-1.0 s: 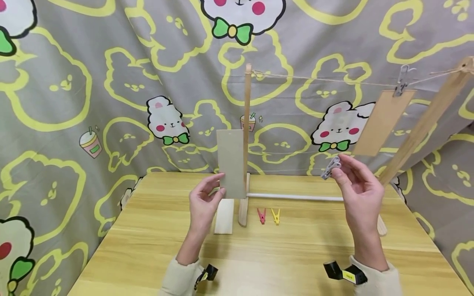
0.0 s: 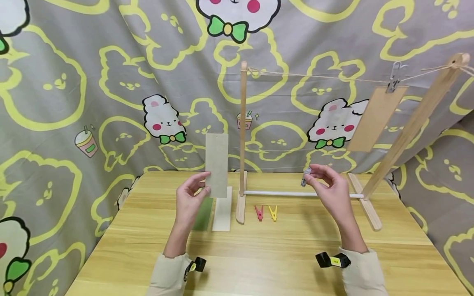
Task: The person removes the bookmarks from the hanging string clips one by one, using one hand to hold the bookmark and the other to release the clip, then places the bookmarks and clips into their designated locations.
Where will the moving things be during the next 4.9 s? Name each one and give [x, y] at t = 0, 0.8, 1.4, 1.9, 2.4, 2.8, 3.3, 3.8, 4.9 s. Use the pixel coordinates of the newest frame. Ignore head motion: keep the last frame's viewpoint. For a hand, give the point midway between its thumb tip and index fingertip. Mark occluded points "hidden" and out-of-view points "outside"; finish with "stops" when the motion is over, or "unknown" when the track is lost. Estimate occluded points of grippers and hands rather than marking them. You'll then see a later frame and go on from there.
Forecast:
gray bookmark: [216, 165] [209, 167] [204, 166] [202, 171] [196, 176] [194, 182] [190, 188] [185, 195] [184, 205]
gray clothespin: [306, 177] [302, 183] [295, 190] [293, 196] [292, 201] [291, 205] [290, 210] [289, 213] [285, 215]
left hand: [209, 182] [202, 182] [198, 181] [195, 186] [189, 191] [186, 196] [182, 201] [177, 207] [175, 217]
right hand: [310, 172] [304, 177] [297, 186] [294, 191] [293, 195] [292, 200] [290, 204] [290, 207] [286, 212]

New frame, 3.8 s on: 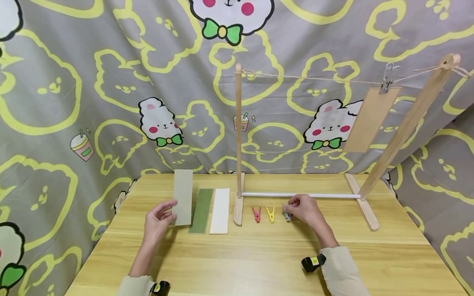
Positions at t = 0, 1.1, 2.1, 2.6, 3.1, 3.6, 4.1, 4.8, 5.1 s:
gray bookmark: [182, 197] [184, 207] [184, 209] [187, 209] [188, 209] [181, 212] stops
left hand: [174, 210] [172, 219] [173, 220] [176, 221] [176, 222] [175, 216] [180, 206] [182, 196] [188, 196]
right hand: [288, 209] [284, 213] [284, 213] [284, 213] [283, 213] [285, 207] [287, 201] [284, 194] [287, 191]

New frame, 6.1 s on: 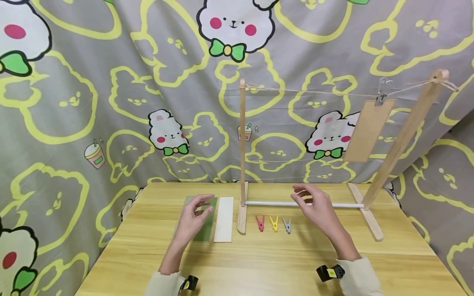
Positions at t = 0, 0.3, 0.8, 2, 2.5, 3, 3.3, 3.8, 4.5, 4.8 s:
left hand: [213, 204] [226, 202] [245, 200] [287, 184] [304, 175] [318, 168] [322, 163] [330, 158] [342, 155] [346, 154]
right hand: [294, 193] [299, 192] [309, 190] [343, 180] [362, 171] [380, 158] [387, 150] [393, 139] [404, 121] [407, 112]

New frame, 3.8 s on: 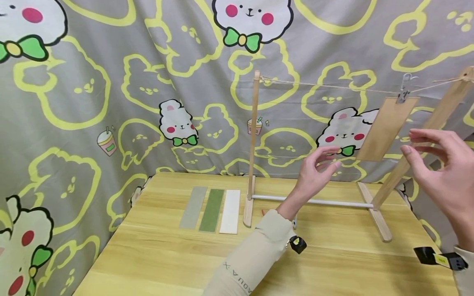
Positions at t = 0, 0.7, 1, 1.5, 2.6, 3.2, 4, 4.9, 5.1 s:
left hand: [343, 156] [356, 154] [361, 153] [368, 151] [373, 157] [371, 157] [370, 158] stops
right hand: [413, 139] [427, 121] [432, 111] [435, 94] [436, 77] [438, 64] [420, 69] [412, 71] [412, 72]

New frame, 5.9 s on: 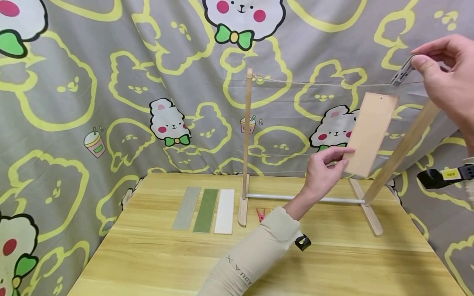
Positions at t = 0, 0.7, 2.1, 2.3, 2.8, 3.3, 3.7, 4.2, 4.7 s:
tan bookmark: [370, 135] [362, 139] [307, 139] [303, 144] [287, 148] [264, 149] [252, 152] [229, 154] [217, 155]
gray clothespin: [403, 72] [408, 62] [380, 121] [388, 128] [379, 149] [370, 164] [364, 173] [363, 175] [356, 175]
left hand: [354, 155] [345, 161] [296, 164] [291, 167] [275, 172] [256, 173] [244, 177] [224, 178] [210, 179]
right hand: [421, 51] [430, 48] [398, 115] [403, 121] [393, 146] [384, 161] [379, 171] [378, 174] [368, 174]

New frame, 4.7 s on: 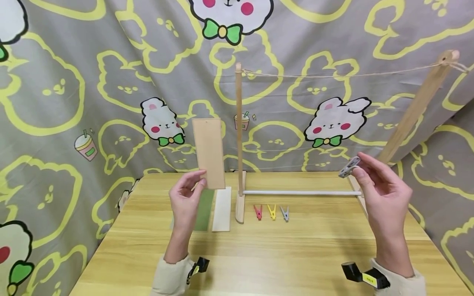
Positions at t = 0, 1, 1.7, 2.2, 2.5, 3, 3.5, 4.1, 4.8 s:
tan bookmark: [210, 153] [192, 155] [183, 157] [181, 158] [183, 160] [188, 162] [183, 168] [176, 173] [169, 184]
gray clothespin: [350, 167] [335, 171] [329, 175] [324, 180] [323, 183] [322, 187] [317, 191] [312, 199] [308, 207]
left hand: [204, 177] [187, 177] [178, 177] [175, 179] [177, 179] [181, 181] [176, 187] [168, 190] [160, 199]
right hand: [362, 166] [342, 168] [334, 171] [329, 174] [326, 177] [324, 181] [319, 184] [313, 190] [308, 200]

